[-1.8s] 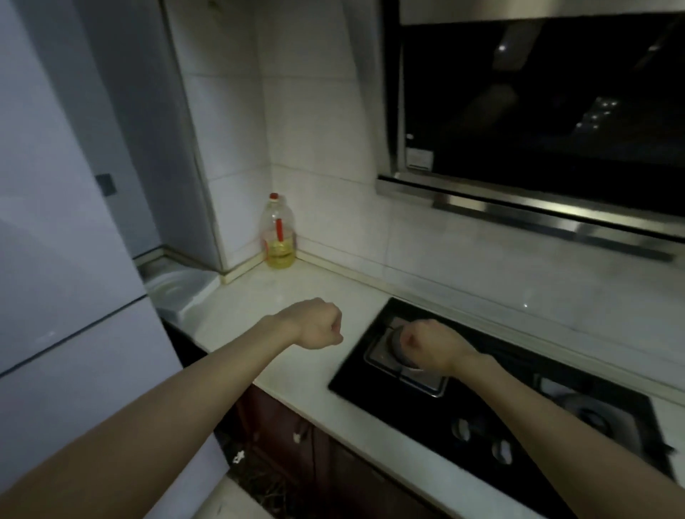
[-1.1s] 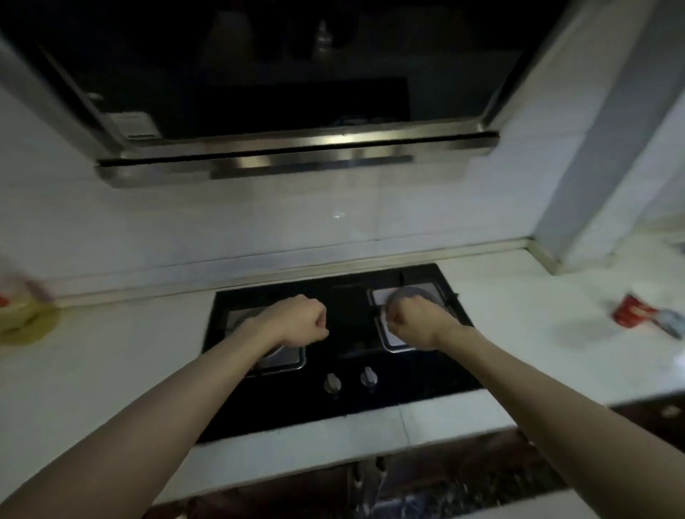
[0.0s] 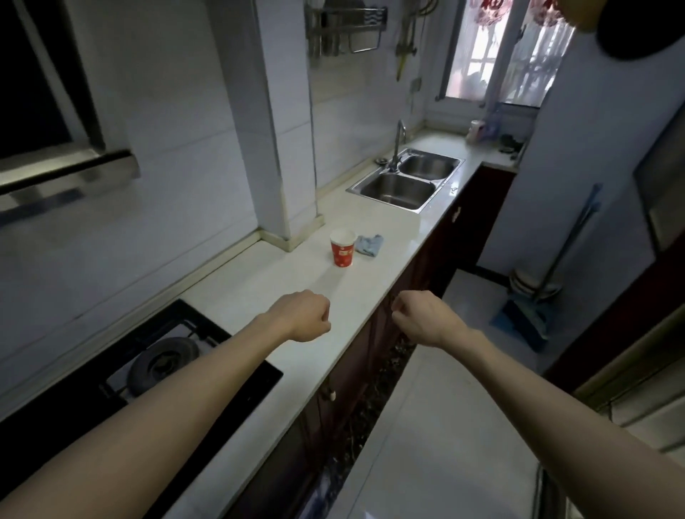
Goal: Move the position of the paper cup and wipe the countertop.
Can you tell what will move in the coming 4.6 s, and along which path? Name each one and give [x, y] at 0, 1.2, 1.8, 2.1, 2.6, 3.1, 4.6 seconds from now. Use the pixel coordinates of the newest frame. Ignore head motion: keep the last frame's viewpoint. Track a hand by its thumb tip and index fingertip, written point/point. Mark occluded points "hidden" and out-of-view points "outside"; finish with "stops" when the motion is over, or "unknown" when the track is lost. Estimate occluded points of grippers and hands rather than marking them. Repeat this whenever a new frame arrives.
red paper cup: [342, 249] [342, 249] [340, 250] [334, 255] [338, 239] [343, 210] [317, 194]
left hand: [324, 320]/[316, 323] [333, 252]/[328, 255] [336, 242]/[329, 242] [342, 244]/[331, 245] [335, 230]/[329, 230] [336, 201]/[335, 197] [329, 181]/[326, 186]
right hand: [398, 309]/[402, 315] [372, 240]/[372, 236] [345, 243]/[340, 221] [345, 250]/[333, 228] [345, 233]/[333, 213] [349, 205]/[338, 185] [326, 192]/[317, 177]

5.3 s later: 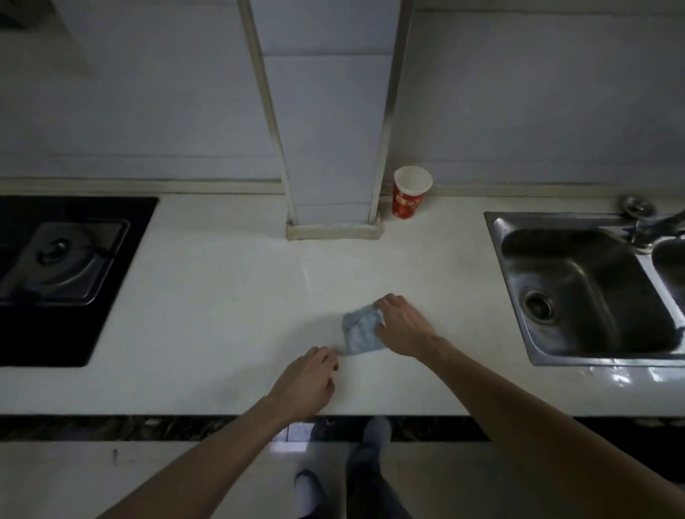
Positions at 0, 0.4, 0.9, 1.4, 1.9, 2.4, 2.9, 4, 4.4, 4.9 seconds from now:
blue-grey cleaning cloth: [366, 329] [368, 331] [368, 330] [409, 348] [493, 385] [505, 379] [494, 296] [471, 207] [444, 215] [454, 275]
left hand: [326, 375]/[332, 367] [324, 452]/[336, 412] [361, 437]/[362, 398] [377, 430]/[374, 401] [447, 419]/[452, 385] [462, 368]/[457, 336] [449, 352]/[445, 325] [454, 340]/[437, 339] [455, 339]/[437, 340] [449, 349]/[439, 332]
right hand: [382, 322]/[377, 306] [363, 381]/[356, 352] [345, 365]/[345, 328] [392, 387]/[393, 353] [476, 417]/[476, 383] [488, 401]/[491, 372] [475, 311]/[481, 288] [444, 218]/[456, 198] [421, 235]/[426, 209] [437, 303]/[440, 271]

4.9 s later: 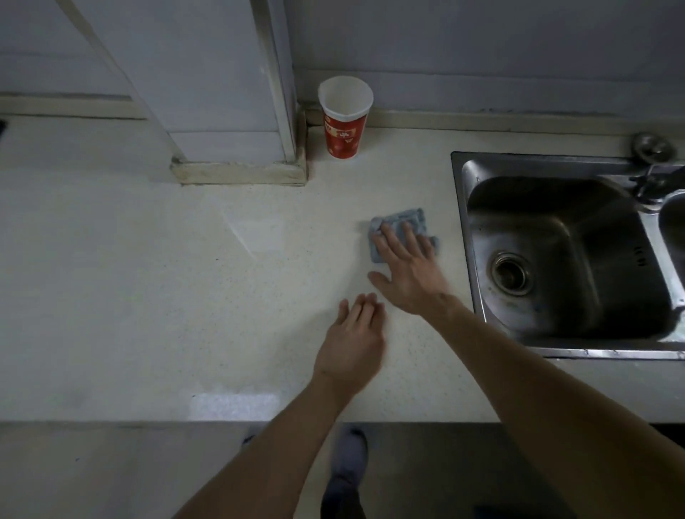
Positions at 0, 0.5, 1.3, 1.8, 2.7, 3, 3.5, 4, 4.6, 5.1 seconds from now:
blue-grey cleaning cloth: [400, 235] [435, 358] [345, 401] [352, 299] [348, 169] [346, 163] [334, 179] [327, 253] [280, 385] [233, 396]
left hand: [376, 335]/[371, 310] [346, 382]/[345, 345] [295, 426]/[302, 373] [299, 375]/[310, 326] [311, 337]/[320, 303] [312, 338]/[322, 301] [317, 342]/[321, 307] [278, 399]/[283, 361] [185, 447]/[191, 389] [184, 446]/[192, 387]
right hand: [371, 272]/[379, 230] [401, 400]/[407, 347] [297, 448]/[322, 381] [315, 335]/[331, 286] [319, 199]/[325, 161] [317, 190]/[322, 156] [304, 217]/[312, 172] [302, 298]/[304, 249] [236, 434]/[260, 371] [194, 450]/[217, 379]

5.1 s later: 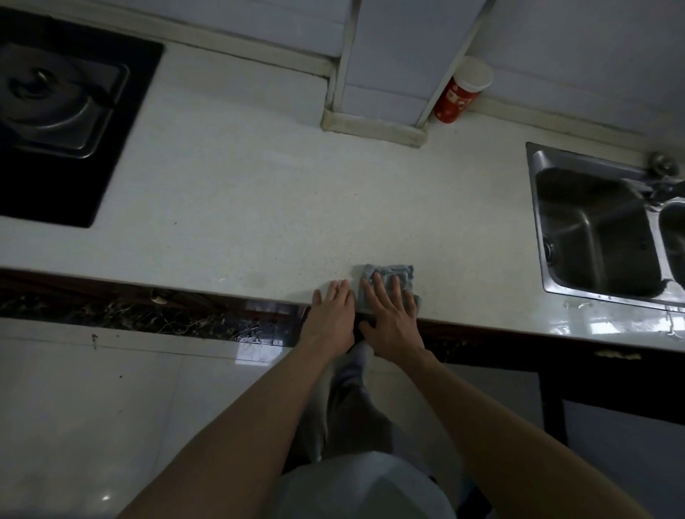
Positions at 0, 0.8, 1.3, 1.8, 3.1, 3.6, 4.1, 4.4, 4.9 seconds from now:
blue-grey cleaning cloth: [387, 289] [408, 159] [350, 149] [345, 157] [384, 209] [317, 272] [313, 285] [266, 282] [230, 270]
left hand: [349, 321]/[350, 282] [348, 289]/[350, 260] [347, 280]/[351, 262] [345, 278]/[354, 259] [347, 293]/[352, 261] [254, 333]/[267, 291] [249, 324]/[263, 288] [193, 315]/[196, 279] [185, 299]/[194, 288]
right hand: [361, 322]/[367, 279] [384, 181]/[389, 150] [319, 163]/[332, 137] [340, 182]/[327, 158] [374, 236]/[363, 214] [286, 306]/[297, 264] [285, 312]/[294, 271] [226, 315]/[247, 267] [204, 305]/[207, 257]

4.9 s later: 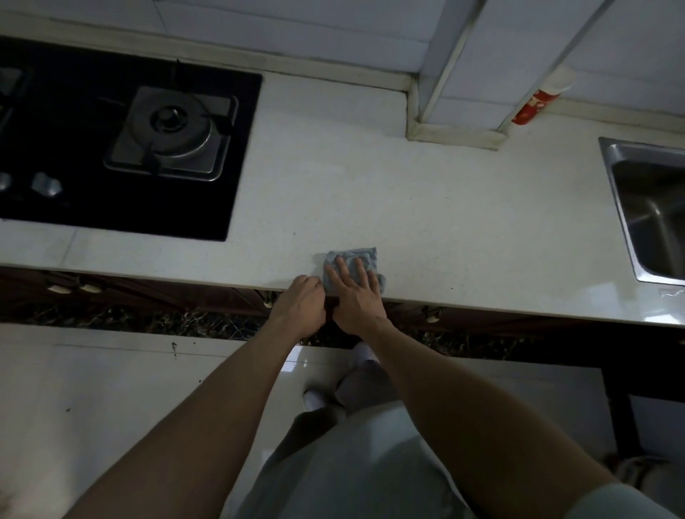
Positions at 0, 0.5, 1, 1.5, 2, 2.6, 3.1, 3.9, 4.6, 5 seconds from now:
blue-grey cleaning cloth: [352, 272] [383, 212] [385, 145] [386, 102] [354, 102] [381, 143] [294, 174] [257, 257] [246, 239] [258, 194]
left hand: [320, 299]/[321, 290] [347, 271]/[354, 247] [345, 240]/[350, 228] [342, 238]/[349, 228] [332, 237]/[341, 217] [332, 236]/[341, 220] [313, 260]/[320, 237] [202, 299]/[211, 270] [214, 285]/[222, 276] [234, 260]/[244, 252]
right hand: [332, 305]/[330, 261] [356, 235]/[364, 201] [361, 164]/[366, 137] [366, 109]/[370, 95] [327, 120]/[344, 89] [360, 162]/[364, 134] [273, 202]/[273, 172] [225, 289]/[240, 250] [222, 265]/[228, 235] [239, 223]/[239, 192]

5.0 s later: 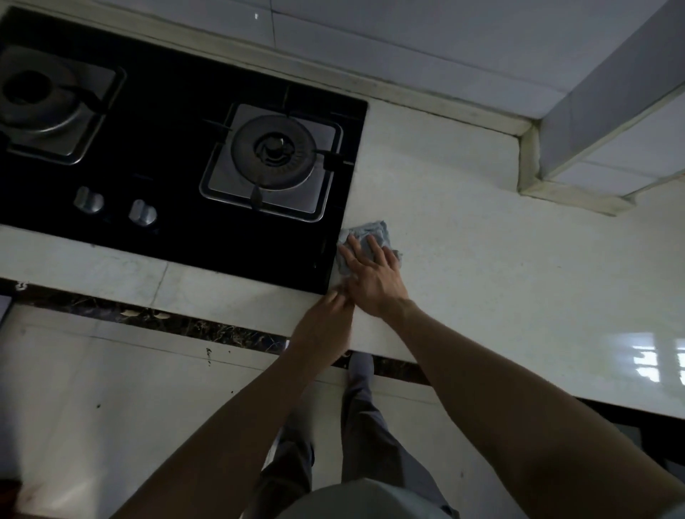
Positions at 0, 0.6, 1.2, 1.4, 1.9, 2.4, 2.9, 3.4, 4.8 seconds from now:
blue-grey cleaning cloth: [366, 247] [386, 144] [394, 117] [440, 129] [484, 157] [398, 170] [533, 229] [438, 230] [599, 372]
left hand: [341, 324]/[344, 309] [393, 254]/[383, 226] [390, 256]/[379, 229] [390, 254]/[384, 228] [391, 256]/[385, 231] [390, 254]/[387, 230] [394, 262]/[387, 230] [386, 330]/[381, 309] [458, 385]/[458, 367]
right hand: [343, 277]/[344, 241] [368, 165]/[364, 139] [376, 137]/[375, 107] [421, 143]/[421, 123] [453, 160]/[473, 142] [389, 202]/[379, 169] [503, 242]/[517, 217] [404, 246]/[417, 217] [573, 387]/[583, 353]

